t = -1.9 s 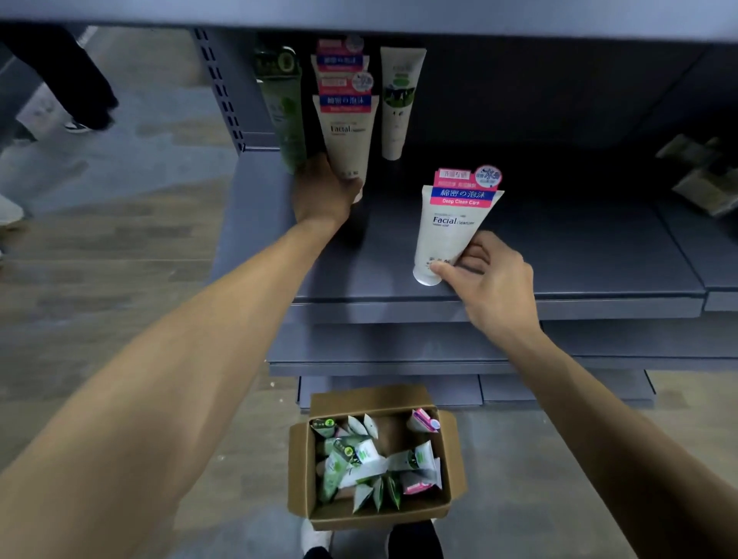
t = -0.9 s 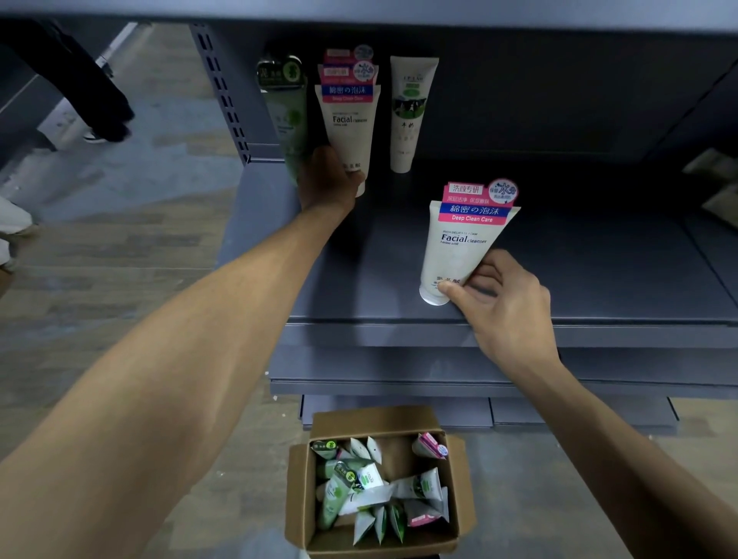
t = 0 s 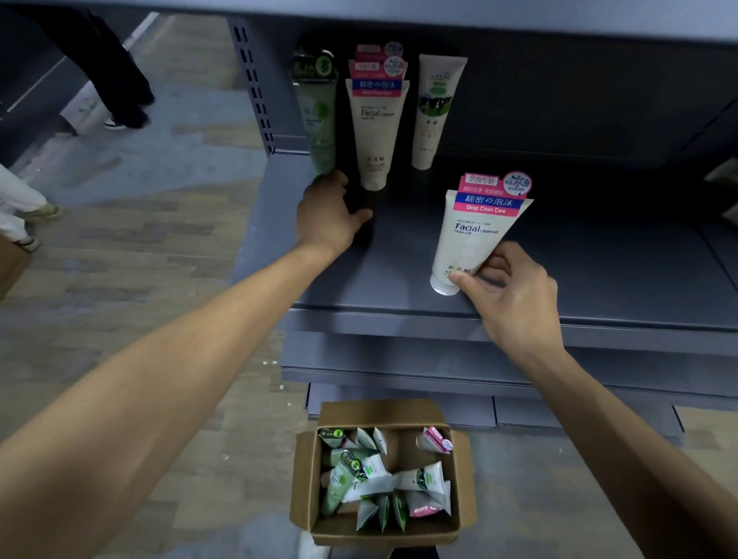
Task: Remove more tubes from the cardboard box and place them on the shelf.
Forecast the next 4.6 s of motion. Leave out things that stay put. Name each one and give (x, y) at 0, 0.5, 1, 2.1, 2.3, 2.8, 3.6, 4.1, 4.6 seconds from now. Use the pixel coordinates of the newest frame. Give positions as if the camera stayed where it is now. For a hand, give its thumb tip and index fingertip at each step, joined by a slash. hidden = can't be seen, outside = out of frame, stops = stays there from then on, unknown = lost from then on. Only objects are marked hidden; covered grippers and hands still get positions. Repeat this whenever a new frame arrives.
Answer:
white facial cleanser tube with pink and blue label: (475, 233) (380, 177) (374, 153) (373, 147) stops
left hand: (370, 210)/(344, 186) (331, 247)/(317, 231) (331, 247)/(318, 236) (329, 246)/(316, 240) (329, 247)/(315, 242) (339, 302)/(319, 286) (383, 458)/(368, 431) (356, 484)/(341, 463) (347, 501)/(337, 485)
right hand: (454, 273)/(478, 248) (371, 221)/(393, 203) (366, 192)/(388, 182) (369, 228)/(406, 197) (390, 249)/(421, 206) (421, 307)/(451, 273) (463, 461)/(475, 434) (443, 509)/(447, 489) (413, 526)/(413, 515)

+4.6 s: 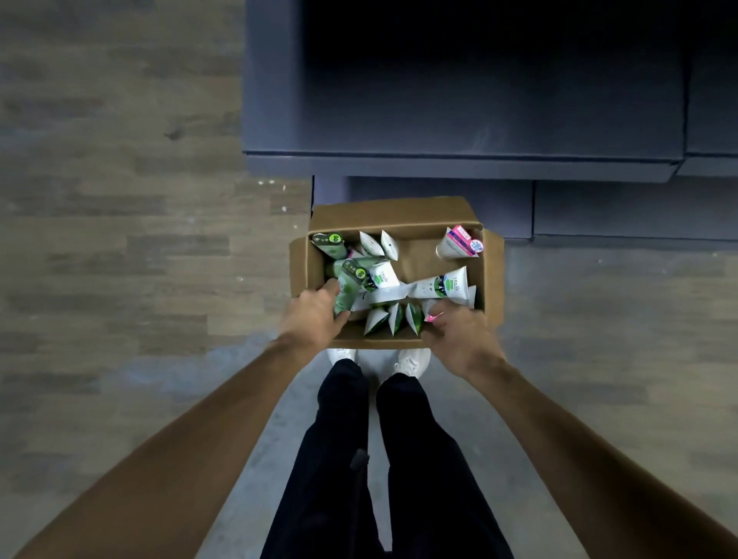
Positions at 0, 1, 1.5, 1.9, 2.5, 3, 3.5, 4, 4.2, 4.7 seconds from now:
pale green tube with black top label: (349, 285) (362, 292) (355, 302) (345, 295) (336, 260) (209, 96) hidden hidden hidden hidden
pale green tube with black top label: (355, 264) (355, 264) (355, 264) (354, 268) (381, 227) (361, 100) hidden hidden hidden hidden
white tube with green cow picture: (379, 277) (379, 277) (362, 278) stops
left hand: (347, 308)/(335, 293) (354, 303)/(351, 280) (352, 305)/(354, 288) (344, 302)/(346, 284) (347, 273)/(342, 237) (280, 148)/(267, 100) unknown
right hand: (427, 331)/(427, 320) (388, 276)/(388, 263) (382, 269)/(388, 265) (371, 273)/(375, 265) (386, 217)/(393, 213) (380, 48)/(390, 33) unknown

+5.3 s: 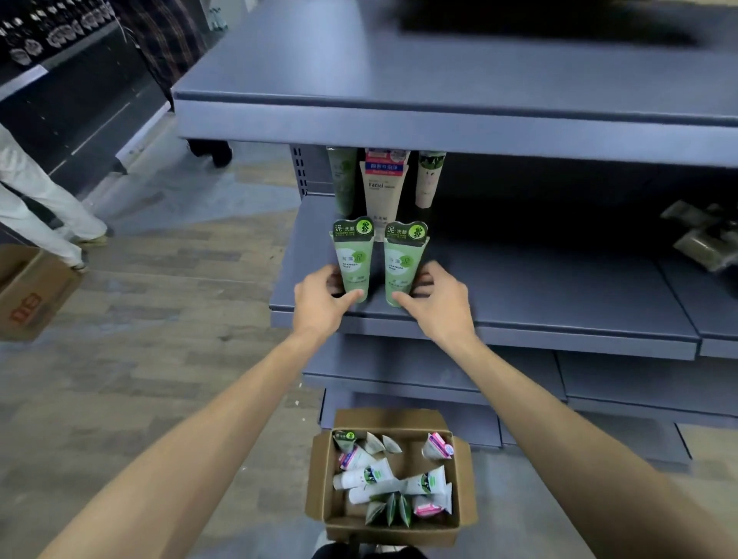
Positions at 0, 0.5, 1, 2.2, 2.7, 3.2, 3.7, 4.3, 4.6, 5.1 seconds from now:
pale green tube with black top label: (354, 259) (339, 202) (342, 181) (336, 156) stops
pale green tube with black top label: (402, 262) (385, 247) (375, 234) (353, 217) (346, 208) (343, 200) stops
left hand: (363, 293)/(353, 277) (339, 239)/(334, 229) (343, 217)/(337, 214) (347, 258)/(341, 238) (347, 247)/(338, 232) (342, 240)/(337, 226) (341, 236)/(338, 221) (346, 240)/(339, 224) (341, 248)/(324, 225) (356, 296)/(352, 265)
right hand: (391, 296)/(409, 283) (378, 279)/(392, 268) (368, 266)/(382, 254) (349, 249)/(360, 236) (364, 242)/(374, 228) (366, 227)/(392, 216) (382, 230)/(395, 217) (376, 237)/(398, 218) (381, 253)/(408, 227) (412, 288)/(424, 256)

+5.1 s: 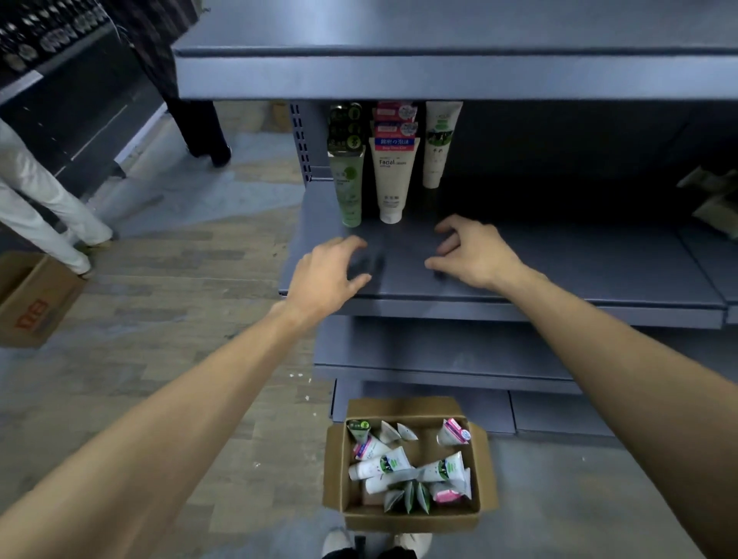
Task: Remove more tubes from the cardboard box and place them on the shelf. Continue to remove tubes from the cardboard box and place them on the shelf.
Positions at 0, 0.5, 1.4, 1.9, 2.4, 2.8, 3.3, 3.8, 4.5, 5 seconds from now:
white tube with green cow picture: (382, 464) (382, 464) (382, 464) (382, 464) (391, 457) (392, 455) (405, 392) (392, 326) (362, 297) (423, 259)
white tube with green cow picture: (406, 432) (406, 432) (406, 432) (406, 432) (405, 429) (420, 425) (451, 395) (474, 351) (467, 276) (485, 234)
left hand: (367, 274)/(361, 243) (347, 354)/(347, 322) (391, 480)/(389, 456) (370, 471)/(373, 453) (377, 458)/(381, 444) (384, 464)/(384, 452) (402, 412)/(396, 395) (394, 346)/(388, 320) (357, 315)/(357, 293) (428, 273)/(421, 255)
right hand: (425, 263)/(435, 231) (438, 340)/(449, 305) (460, 472)/(459, 449) (422, 467)/(426, 449) (406, 437)/(408, 426) (423, 428)/(426, 422) (456, 401)/(456, 386) (481, 350)/(489, 350) (476, 276)/(482, 270) (489, 235)/(492, 228)

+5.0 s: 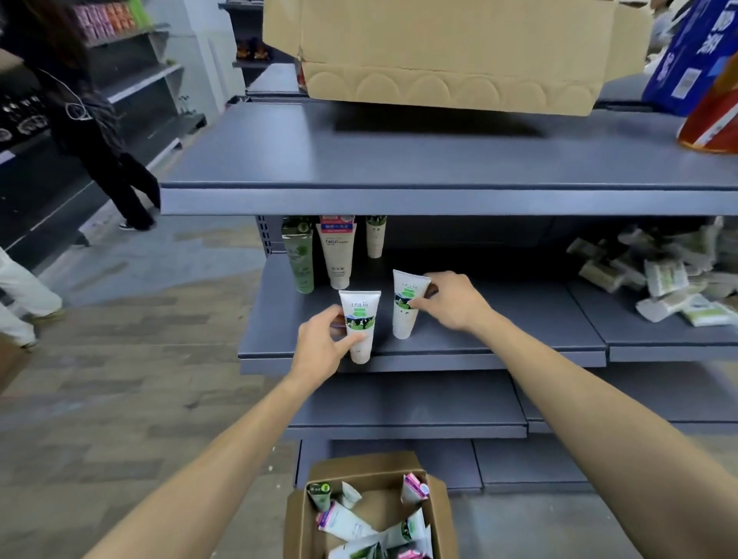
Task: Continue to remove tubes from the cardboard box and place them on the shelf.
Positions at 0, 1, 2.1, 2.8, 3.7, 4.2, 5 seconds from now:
white tube with green cow picture: (360, 324) (366, 284) (368, 269) (368, 267) (377, 252) (378, 245) (377, 242)
white tube with green cow picture: (407, 302) (392, 261) (378, 227) (377, 225) (377, 212) stops
left hand: (364, 336)/(358, 321) (372, 307)/(363, 298) (371, 293)/(360, 283) (373, 290)/(364, 280) (381, 271)/(369, 266) (382, 265)/(369, 261) (386, 272)/(370, 267)
right hand: (412, 302)/(414, 297) (388, 279)/(398, 269) (379, 245)/(384, 238) (377, 254)/(386, 238) (408, 283)/(412, 265) stops

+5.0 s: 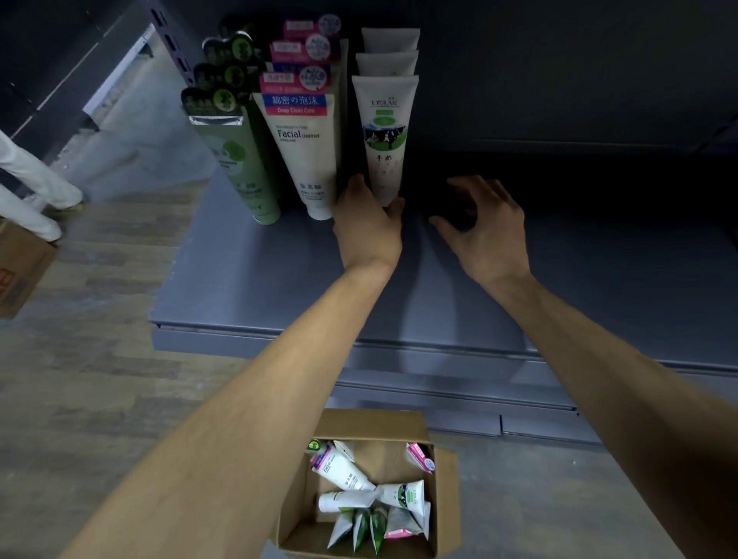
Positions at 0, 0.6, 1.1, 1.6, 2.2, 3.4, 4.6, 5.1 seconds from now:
white tube with green cow picture: (385, 136) (384, 163) stops
dark green tube with white cap: (341, 528) (341, 528) (341, 528) (341, 528) (341, 528) (334, 511) (314, 454) (238, 344)
dark green tube with white cap: (361, 528) (361, 528) (361, 528) (361, 528) (361, 528) (352, 496) (385, 462) (354, 389)
left hand: (398, 194)/(371, 183) (369, 340)/(359, 296) (327, 514)/(333, 445) (314, 554)/(321, 503) outside/(341, 535) (334, 518)/(329, 500) (297, 472)/(310, 428) (223, 362)/(221, 268)
right hand: (434, 217)/(450, 182) (479, 266)/(466, 227) (479, 514)/(491, 458) (422, 553)/(429, 513) (437, 539)/(430, 519) (360, 526)/(346, 513) (391, 462)/(398, 434) (352, 375)/(367, 333)

